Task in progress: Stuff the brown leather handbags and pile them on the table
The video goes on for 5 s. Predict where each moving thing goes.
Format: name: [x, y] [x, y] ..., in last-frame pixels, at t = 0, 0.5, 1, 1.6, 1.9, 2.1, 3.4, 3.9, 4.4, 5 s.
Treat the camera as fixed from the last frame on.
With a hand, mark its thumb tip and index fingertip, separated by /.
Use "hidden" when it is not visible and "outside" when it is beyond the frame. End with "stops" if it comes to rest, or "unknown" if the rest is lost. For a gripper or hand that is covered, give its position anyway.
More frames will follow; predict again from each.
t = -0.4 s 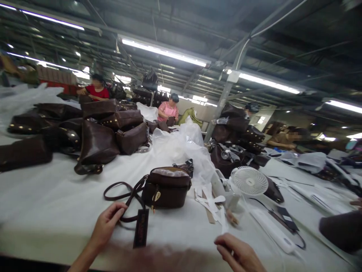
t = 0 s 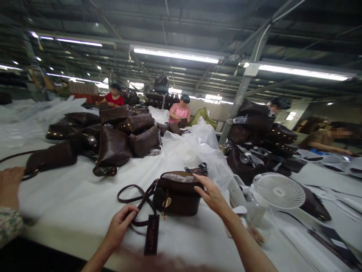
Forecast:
small brown leather handbag with strap and tag: [178, 194] [181, 205] [184, 203] [178, 204] [177, 204] [173, 207] [173, 205] [175, 209] [176, 209] [175, 213]
left hand: [136, 212]/[137, 214] [143, 203]/[145, 199] [180, 190]/[187, 186] [148, 203]/[149, 198] [144, 188]/[143, 192] [141, 169]/[141, 168] [219, 119]/[239, 110] [177, 163]/[177, 168] [186, 149]/[186, 155] [180, 147]/[177, 151]
right hand: [197, 186]/[193, 174] [200, 201]/[195, 188] [210, 201]/[203, 187] [190, 200]/[185, 194] [188, 196]/[182, 188] [181, 215]/[174, 210] [182, 125]/[178, 129] [197, 146]/[194, 134] [206, 158]/[201, 157] [179, 146]/[176, 156]

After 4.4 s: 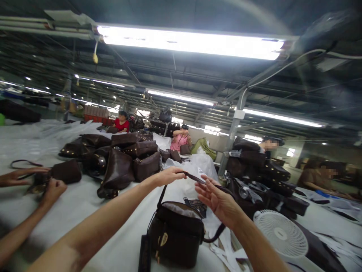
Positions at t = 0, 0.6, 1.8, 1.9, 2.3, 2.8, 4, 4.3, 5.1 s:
left hand: [188, 176]/[187, 181] [183, 173]/[181, 177] [150, 161]/[153, 166] [160, 163]/[159, 167] [183, 175]/[179, 182] [184, 177]/[181, 183] [165, 166]/[162, 168] [189, 179]/[184, 184] [182, 193]/[184, 190]
right hand: [203, 184]/[200, 183] [183, 172]/[180, 180] [188, 210]/[186, 206] [188, 201]/[186, 206] [176, 183]/[175, 185] [183, 178]/[183, 181] [189, 192]/[189, 197] [182, 187]/[182, 187] [186, 187]/[181, 174]

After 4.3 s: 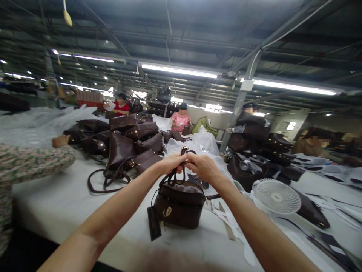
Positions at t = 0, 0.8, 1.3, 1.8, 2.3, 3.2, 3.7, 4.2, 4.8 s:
small brown leather handbag with strap and tag: [180, 205] [180, 204] [183, 203] [185, 199] [186, 201] [171, 208] [175, 208] [178, 205] [179, 204]
white strap tie: hidden hidden hidden [238, 225] [235, 216] [182, 189] [185, 187] [187, 176] [182, 185]
left hand: [193, 156]/[188, 161] [187, 170]/[189, 166] [185, 175]/[185, 174] [183, 173]/[179, 172] [184, 172]/[179, 172] unknown
right hand: [187, 164]/[186, 164] [190, 164]/[185, 151] [194, 159]/[191, 157] [255, 249]/[246, 250] [238, 219]/[237, 230] [178, 168]/[178, 170] [182, 163]/[184, 167] [185, 180]/[184, 169] [190, 183]/[187, 182]

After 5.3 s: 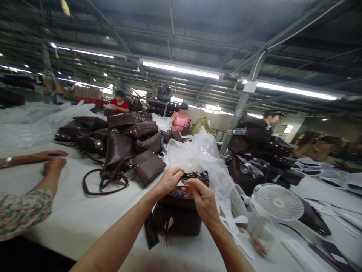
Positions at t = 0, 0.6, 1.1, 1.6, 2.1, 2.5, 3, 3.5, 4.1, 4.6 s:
small brown leather handbag with strap and tag: [178, 213] [179, 213] [180, 213] [180, 213] [180, 211] [181, 209] [182, 209] [182, 208] [186, 206] [189, 203]
white strap tie: [182, 186] [189, 177] [189, 176] [189, 178] [186, 171] [187, 165] [188, 161] [186, 167] [184, 174] [193, 168]
left hand: [185, 171]/[183, 179] [186, 176]/[187, 183] [187, 177]/[187, 186] [186, 179]/[183, 187] [184, 173]/[181, 182] [183, 173]/[186, 175] [192, 168]/[189, 178] [191, 176]/[181, 183] [190, 191]/[191, 191] [190, 205]/[188, 207]
right hand: [189, 183]/[184, 184] [186, 178]/[191, 172] [189, 173]/[193, 173] [189, 173]/[192, 175] [189, 163]/[187, 166] [189, 156]/[188, 158] [185, 155]/[187, 156] [187, 151]/[185, 148] [186, 178]/[189, 180] [196, 181]/[193, 182]

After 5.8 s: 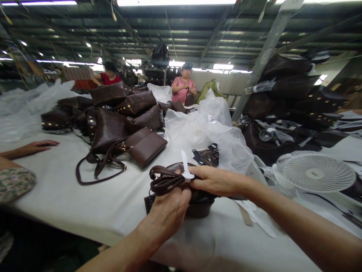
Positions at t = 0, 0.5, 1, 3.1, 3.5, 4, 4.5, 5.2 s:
small brown leather handbag with strap and tag: [191, 198] [188, 194] [188, 178] [181, 191] [184, 193] [189, 197] [188, 198] [197, 205]
white strap tie: [186, 168] [180, 171] [185, 176] hidden [187, 182] hidden hidden hidden
left hand: [185, 199]/[191, 189] [182, 196]/[180, 201] [180, 193]/[179, 197] [173, 195]/[166, 187] [185, 196]/[181, 187] [183, 169]/[182, 170] [171, 166]/[174, 156] [209, 193]/[209, 191]
right hand: [192, 182]/[186, 187] [195, 183]/[190, 188] [190, 185]/[188, 188] [185, 187]/[177, 184] [216, 187]/[211, 186] [197, 165]/[191, 159] [216, 192]/[210, 176] [214, 191]/[209, 190]

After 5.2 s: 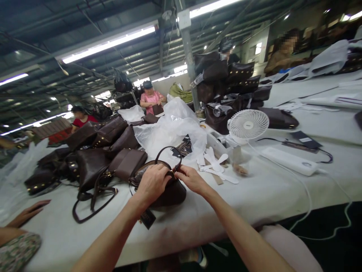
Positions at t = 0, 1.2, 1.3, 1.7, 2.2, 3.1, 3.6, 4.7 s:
small brown leather handbag with strap and tag: [164, 189] [159, 199] [160, 201] [162, 201] [168, 202] [165, 208] [164, 204] [177, 198]
left hand: [169, 176]/[169, 175] [151, 172]/[150, 178] [150, 174]/[150, 180] [157, 179]/[158, 185] [153, 182]/[153, 186] [152, 182]/[154, 180] [154, 186]/[157, 185] [175, 188]/[178, 189]
right hand: [175, 174]/[172, 175] [164, 190]/[165, 184] [167, 191]/[167, 185] [176, 193]/[178, 185] [186, 194]/[186, 185] [167, 192]/[175, 183] [171, 177]/[173, 175] [178, 177]/[186, 175]

